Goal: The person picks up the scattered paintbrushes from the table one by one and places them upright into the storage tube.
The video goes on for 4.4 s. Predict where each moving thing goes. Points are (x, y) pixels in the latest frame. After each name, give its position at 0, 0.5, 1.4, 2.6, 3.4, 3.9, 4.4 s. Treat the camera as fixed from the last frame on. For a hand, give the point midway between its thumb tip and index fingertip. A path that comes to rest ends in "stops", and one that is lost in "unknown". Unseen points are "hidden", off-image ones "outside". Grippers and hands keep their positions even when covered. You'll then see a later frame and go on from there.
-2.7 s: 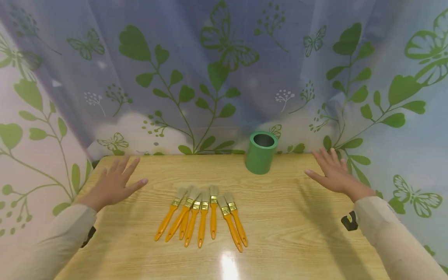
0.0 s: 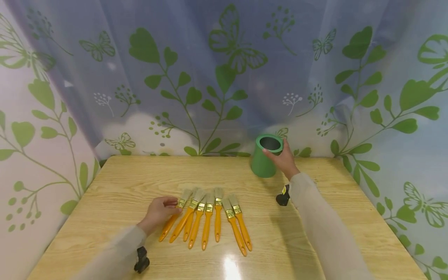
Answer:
green storage tube: (266, 156) (267, 156) (266, 159) (267, 170) (268, 180) (267, 187) (266, 194)
orange-handled paintbrush: (174, 218) (174, 217) (171, 213) (161, 206) (169, 191) (178, 179) (196, 172)
left hand: (183, 202) (184, 203) (181, 204) (170, 191) (169, 179) (176, 170) (190, 162)
right hand: (273, 143) (272, 143) (272, 147) (273, 157) (273, 168) (275, 175) (273, 182)

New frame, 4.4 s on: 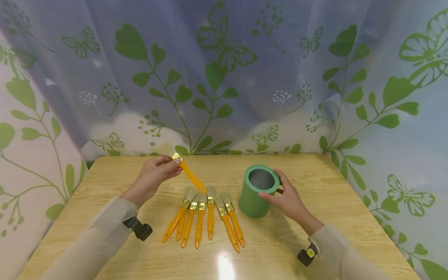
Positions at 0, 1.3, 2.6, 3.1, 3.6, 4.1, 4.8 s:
orange-handled paintbrush: (187, 171) (235, 162) (246, 176) (254, 177) stops
left hand: (181, 161) (230, 159) (242, 170) (239, 167) (211, 169) (189, 187) (187, 200)

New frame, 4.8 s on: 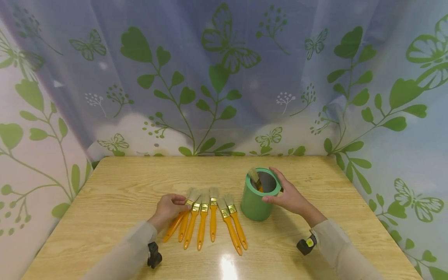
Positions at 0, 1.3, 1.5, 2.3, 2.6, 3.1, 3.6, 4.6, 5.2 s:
orange-handled paintbrush: (180, 215) (181, 194) (185, 186) (216, 170) (227, 167) (240, 170) (248, 176) (253, 181) (253, 181)
left hand: (190, 201) (181, 179) (185, 174) (209, 162) (219, 162) (234, 163) (244, 171) (215, 173) (191, 183)

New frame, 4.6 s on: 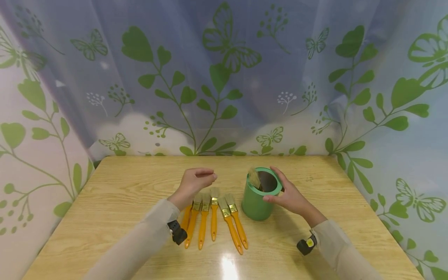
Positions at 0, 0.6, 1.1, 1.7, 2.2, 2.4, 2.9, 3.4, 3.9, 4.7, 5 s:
orange-handled paintbrush: (186, 216) (186, 216) (186, 216) (187, 213) (184, 213) (183, 213) (177, 209) (180, 191) (199, 169) (243, 157) (251, 165)
left hand: (216, 172) (192, 183) (190, 192) (193, 197) (191, 198) (191, 198) (183, 193) (183, 174) (197, 157) (236, 148) (247, 157)

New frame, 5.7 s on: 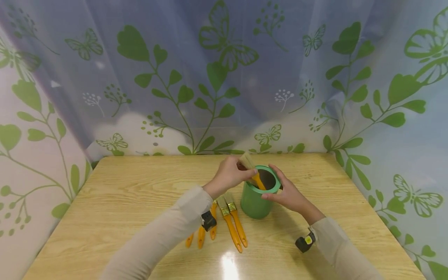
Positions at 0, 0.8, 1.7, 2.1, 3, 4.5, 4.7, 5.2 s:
orange-handled paintbrush: (254, 173) (264, 185) stops
orange-handled paintbrush: (189, 241) (189, 241) (189, 241) (189, 241) (193, 218) (202, 167) (208, 163) (223, 144)
left hand: (254, 170) (224, 164) (195, 189) (195, 196) (197, 202) (200, 157) (205, 151) (215, 138)

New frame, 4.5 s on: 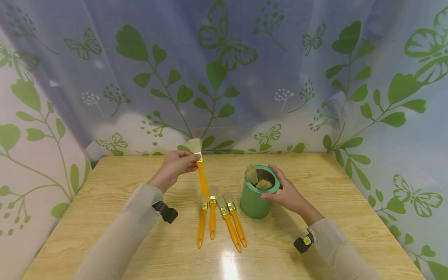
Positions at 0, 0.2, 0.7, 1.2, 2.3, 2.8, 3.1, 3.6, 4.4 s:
orange-handled paintbrush: (201, 167) (207, 163) (222, 144) (239, 145) (260, 167) (265, 172) stops
left hand: (200, 157) (205, 151) (215, 137) (233, 138) (258, 165) (246, 157) (229, 157) (209, 173) (204, 198)

